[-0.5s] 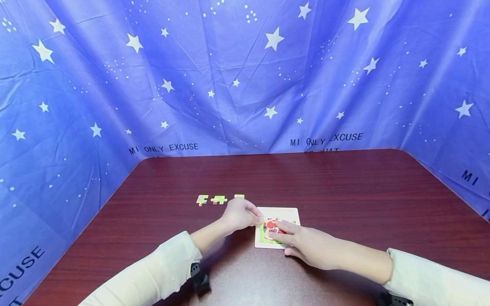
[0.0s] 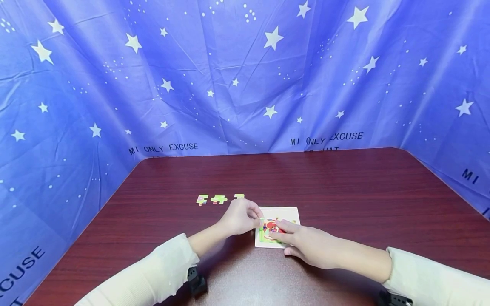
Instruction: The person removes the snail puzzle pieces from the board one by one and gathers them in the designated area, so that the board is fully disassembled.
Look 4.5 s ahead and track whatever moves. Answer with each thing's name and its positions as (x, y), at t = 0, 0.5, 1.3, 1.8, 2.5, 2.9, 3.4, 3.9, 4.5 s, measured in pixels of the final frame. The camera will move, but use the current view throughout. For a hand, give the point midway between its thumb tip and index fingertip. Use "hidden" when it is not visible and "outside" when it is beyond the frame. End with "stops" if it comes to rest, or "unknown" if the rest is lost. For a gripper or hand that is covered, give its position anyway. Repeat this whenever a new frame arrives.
green puzzle piece with red tab: (266, 224) (266, 224) (266, 224) (262, 217) (241, 211) (225, 211) (207, 214) (198, 215) (199, 213)
left hand: (265, 225) (266, 229) (266, 229) (262, 221) (240, 213) (224, 212) (205, 214) (197, 215) (196, 214)

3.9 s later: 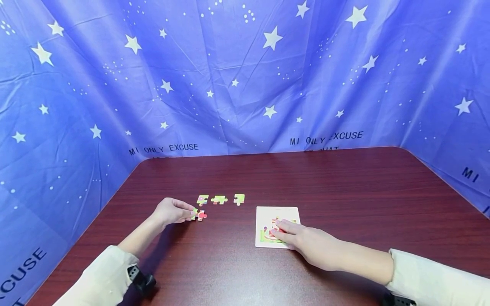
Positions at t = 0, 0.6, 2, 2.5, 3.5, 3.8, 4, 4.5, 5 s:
left hand: (197, 215) (197, 214) (195, 211) (226, 201) (277, 215) (280, 217) stops

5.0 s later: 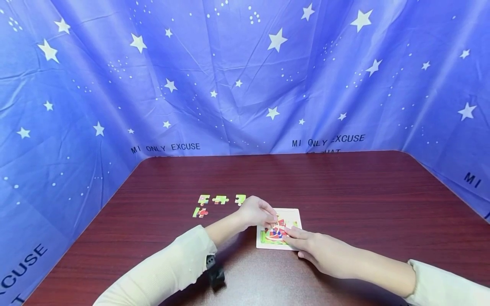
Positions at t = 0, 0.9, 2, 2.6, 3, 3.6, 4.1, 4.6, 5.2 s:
red and yellow striped puzzle piece: (277, 224) (258, 226) (218, 217) stops
left hand: (281, 221) (260, 221) (219, 214) (218, 210) (218, 211) (218, 211) (218, 210) (238, 212) (277, 223)

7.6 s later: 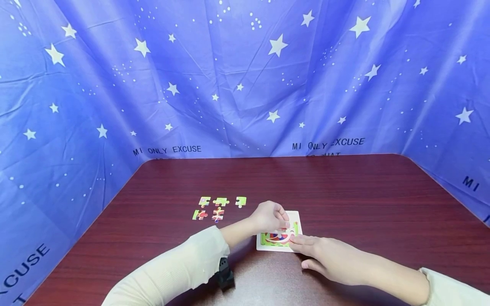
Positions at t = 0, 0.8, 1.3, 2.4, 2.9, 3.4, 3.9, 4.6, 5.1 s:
pale pink puzzle piece with green edge: (290, 228) (280, 218) (263, 215) (240, 215) stops
left hand: (292, 227) (282, 216) (264, 212) (241, 212) (240, 211) (241, 212) (242, 210) (268, 238) (269, 240)
right hand: (299, 257) (298, 258) (297, 256) (286, 249) stops

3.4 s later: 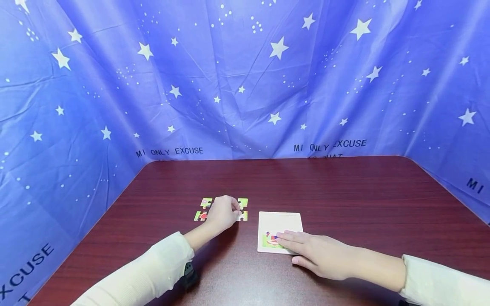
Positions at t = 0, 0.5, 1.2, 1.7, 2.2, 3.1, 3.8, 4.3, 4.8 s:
green corner puzzle piece with snail pattern: (269, 241) (269, 241) (268, 241) (268, 240) (266, 235) (269, 239) (264, 237) (251, 232) (236, 232)
left hand: (242, 213) (244, 211) (269, 239) (271, 241) (271, 241) (271, 237) (265, 234) (252, 230) (235, 230)

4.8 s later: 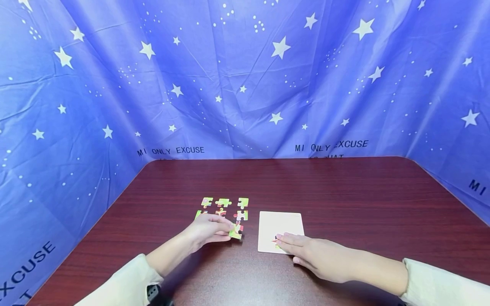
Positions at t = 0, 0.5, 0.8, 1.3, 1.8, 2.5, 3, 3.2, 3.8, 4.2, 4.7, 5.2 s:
green corner puzzle piece with snail pattern: (237, 231) (218, 232) (206, 231) (193, 232) (193, 231) stops
left hand: (236, 229) (218, 231) (207, 229) (194, 230) (194, 229) (193, 229) (196, 228) (195, 228) (195, 229) (197, 225) (231, 217) (270, 231)

